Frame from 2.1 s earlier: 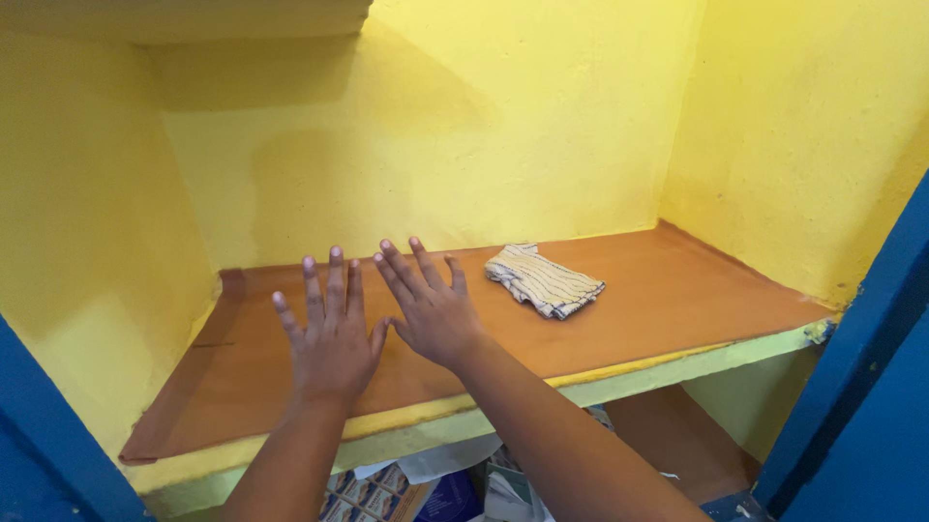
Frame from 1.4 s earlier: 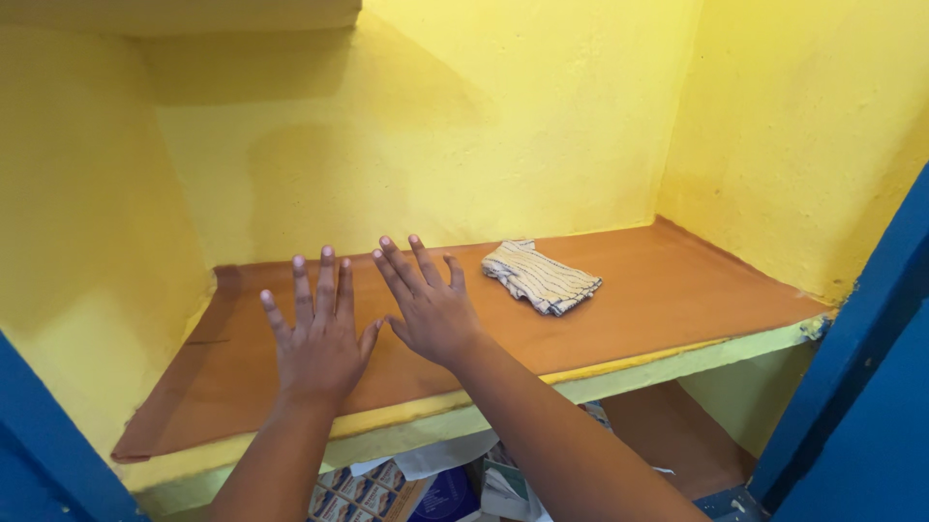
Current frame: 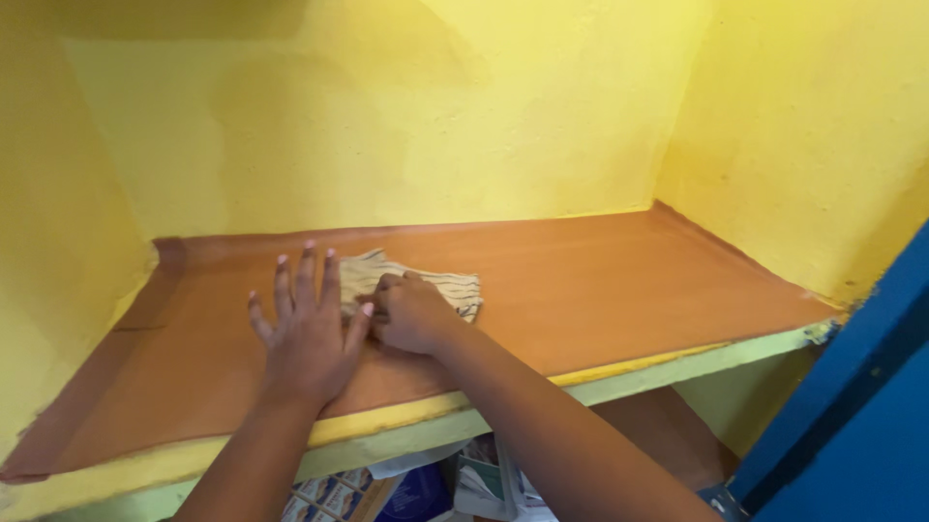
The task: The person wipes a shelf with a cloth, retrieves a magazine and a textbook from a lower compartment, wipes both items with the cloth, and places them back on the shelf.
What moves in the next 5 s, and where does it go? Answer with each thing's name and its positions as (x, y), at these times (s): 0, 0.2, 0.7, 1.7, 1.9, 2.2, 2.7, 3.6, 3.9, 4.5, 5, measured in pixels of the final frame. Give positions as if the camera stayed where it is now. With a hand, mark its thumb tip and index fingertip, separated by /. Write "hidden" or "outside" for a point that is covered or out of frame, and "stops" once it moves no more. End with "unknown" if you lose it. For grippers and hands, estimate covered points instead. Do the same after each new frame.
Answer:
striped cream cloth: (412, 284) (419, 271) (320, 257) (318, 275) (344, 288) (263, 366) (601, 302) (435, 264) (599, 239) (619, 238) (677, 266)
left hand: (369, 309)/(328, 252) (293, 318)/(248, 273) (249, 339)/(197, 315) (204, 347)/(185, 332) (180, 331)/(162, 302) (261, 260)/(230, 226) (420, 317)/(392, 262) (451, 325)/(415, 270) (470, 335)/(446, 302) (609, 321)/(589, 280) (602, 328)/(581, 282)
right hand: (373, 323)/(370, 300) (381, 300)/(387, 267) (287, 292)/(283, 261) (294, 315)/(292, 280) (304, 324)/(310, 285) (219, 440)/(213, 392) (548, 308)/(562, 283) (406, 301)/(396, 273) (557, 250)/(562, 229) (579, 254)/(578, 233) (628, 283)/(628, 259)

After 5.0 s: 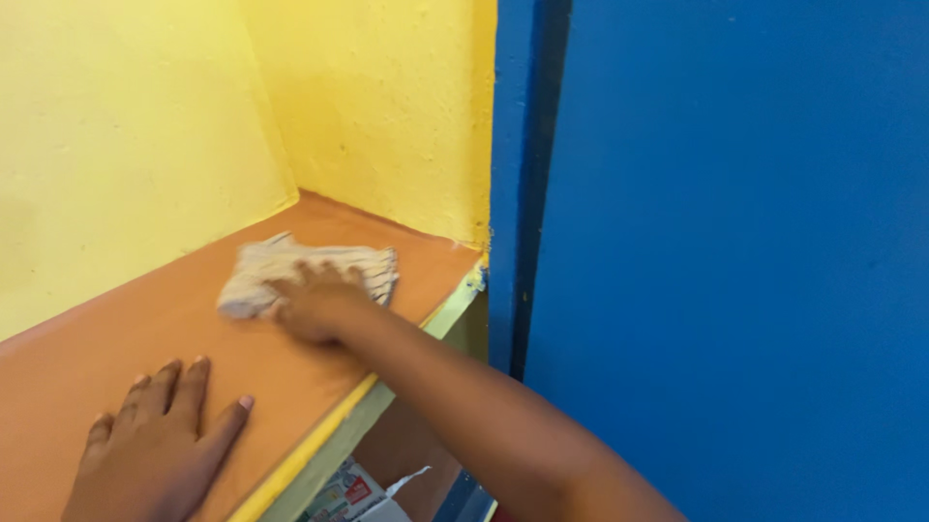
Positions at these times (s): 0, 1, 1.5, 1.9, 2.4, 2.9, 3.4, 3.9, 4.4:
striped cream cloth: (309, 273) outside outside outside outside outside outside outside outside
left hand: (240, 407)/(194, 352) outside outside outside outside outside outside outside outside
right hand: (268, 316)/(266, 277) outside outside outside outside outside outside outside outside

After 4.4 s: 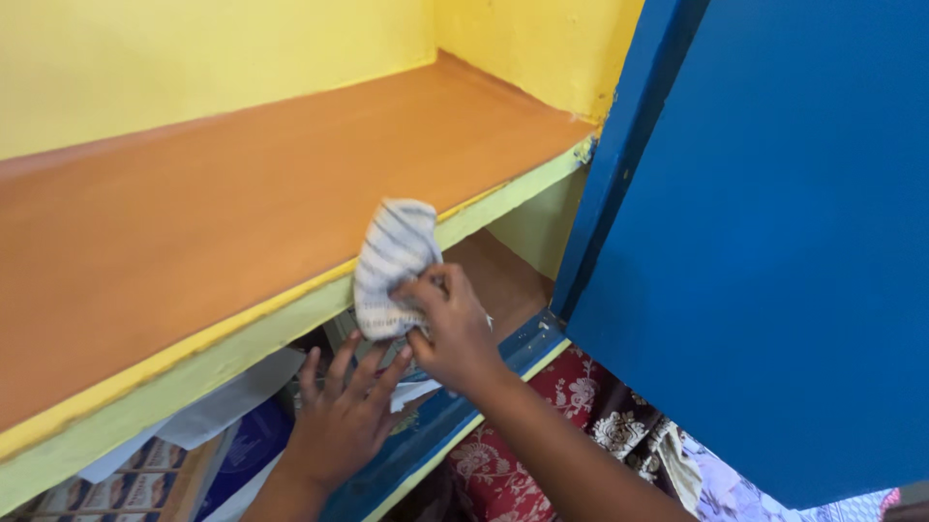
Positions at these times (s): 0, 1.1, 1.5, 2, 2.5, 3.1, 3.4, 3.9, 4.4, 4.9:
striped cream cloth: (398, 270) (436, 341) (458, 345) (541, 320) (511, 47) (172, 247) (260, 203) (71, 240) (88, 218) (16, 201)
thick Hindi exam textbook: (414, 370) (414, 370) (425, 304) (459, 308) (399, 264) (30, 179) (32, 234) (53, 241) stops
left hand: (398, 403)/(409, 349) (404, 393)/(387, 379) (416, 396)/(404, 384) (436, 333)/(429, 303) (306, 278)/(279, 232) (19, 224)/outside (124, 285)/(73, 238) (47, 299)/(5, 252) (66, 298)/(28, 280) (63, 294)/outside
right hand: (414, 330)/(402, 294) (438, 390)/(412, 344) (433, 404)/(422, 344) (449, 334)/(443, 311) (443, 148)/(434, 97) (107, 81)/(114, 81) (202, 98)/(222, 107) outside outside outside

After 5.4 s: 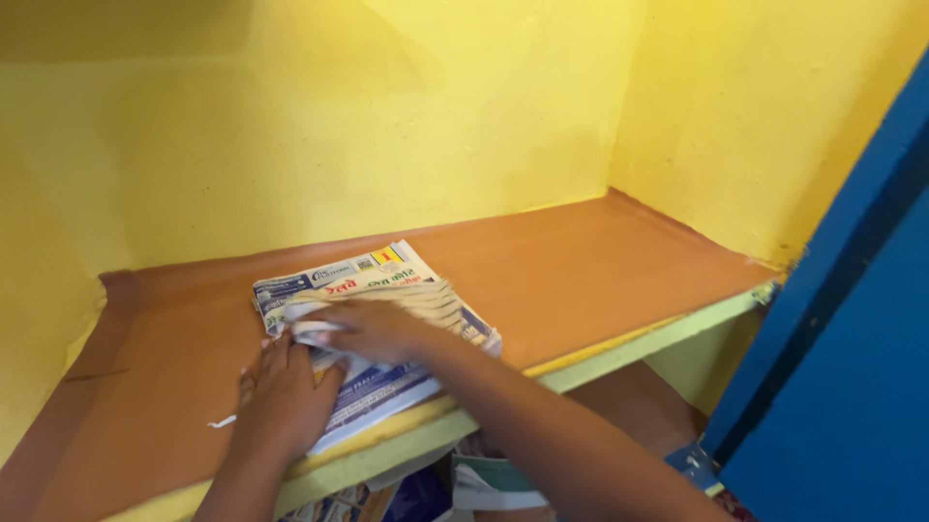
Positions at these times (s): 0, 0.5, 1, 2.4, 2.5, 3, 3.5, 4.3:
striped cream cloth: (389, 316) (409, 350) (418, 370) (378, 276) (417, 274) (465, 309) (473, 319) (446, 229)
thick Hindi exam textbook: (372, 341) (372, 341) (372, 341) (372, 341) (372, 341) (351, 338) (347, 336) (303, 234)
left hand: (342, 363)/(297, 327) (324, 369)/(297, 330) (329, 372)/(301, 328) (330, 367)/(304, 333) (328, 367)/(303, 331) (329, 352)/(297, 321) (301, 321)/(313, 331) (268, 277)/(245, 250)
right hand: (321, 339)/(304, 318) (348, 403)/(350, 383) (370, 441)/(356, 416) (307, 300)/(303, 279) (340, 289)/(341, 269) (379, 324)/(388, 285) (389, 328)/(396, 297) (404, 226)/(415, 206)

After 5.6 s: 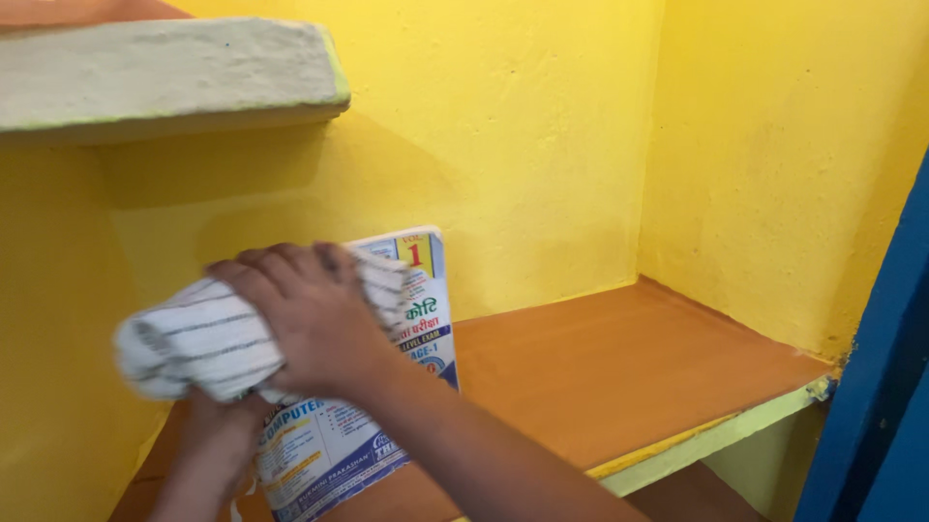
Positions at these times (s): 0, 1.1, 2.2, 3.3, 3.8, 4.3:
striped cream cloth: (247, 326) (435, 288) (452, 382) (472, 346) (434, 363) (354, 388)
thick Hindi exam textbook: (348, 384) (330, 369) (328, 369) (343, 369) (336, 361) (262, 381)
left hand: (281, 361)/(250, 325) (295, 363)/(287, 353) (293, 357)/(282, 347) (304, 361)/(292, 355) (415, 340)/(343, 309) (251, 367)/(241, 348)
right hand: (230, 370)/(223, 263) (415, 277)/(405, 279) (443, 351)/(426, 356) (426, 359)/(430, 332) (390, 403)/(394, 364) (347, 400)/(347, 359)

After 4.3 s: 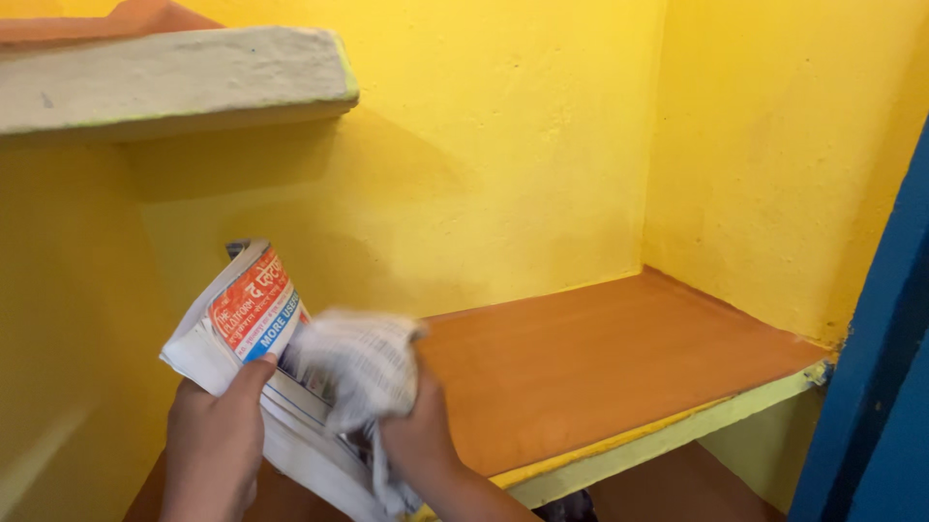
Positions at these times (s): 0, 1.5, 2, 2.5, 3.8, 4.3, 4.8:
striped cream cloth: (363, 377) (368, 390) (344, 359) (386, 280) (444, 397) (444, 397) hidden
thick Hindi exam textbook: (276, 370) (282, 378) (267, 374) (342, 388) (328, 392) (355, 374) (446, 321)
left hand: (265, 357)/(255, 340) (284, 382)/(278, 353) (308, 404)/(293, 389) (338, 412)/(320, 357) (297, 404)/(295, 356) (278, 368)/(265, 327) (394, 283)/(377, 259)
right hand: (357, 388)/(356, 349) (345, 362)/(326, 384) (328, 370)/(308, 374) (368, 286)/(348, 282) (392, 356)/(378, 331) (427, 375)/(414, 340) (521, 332)/(497, 299)

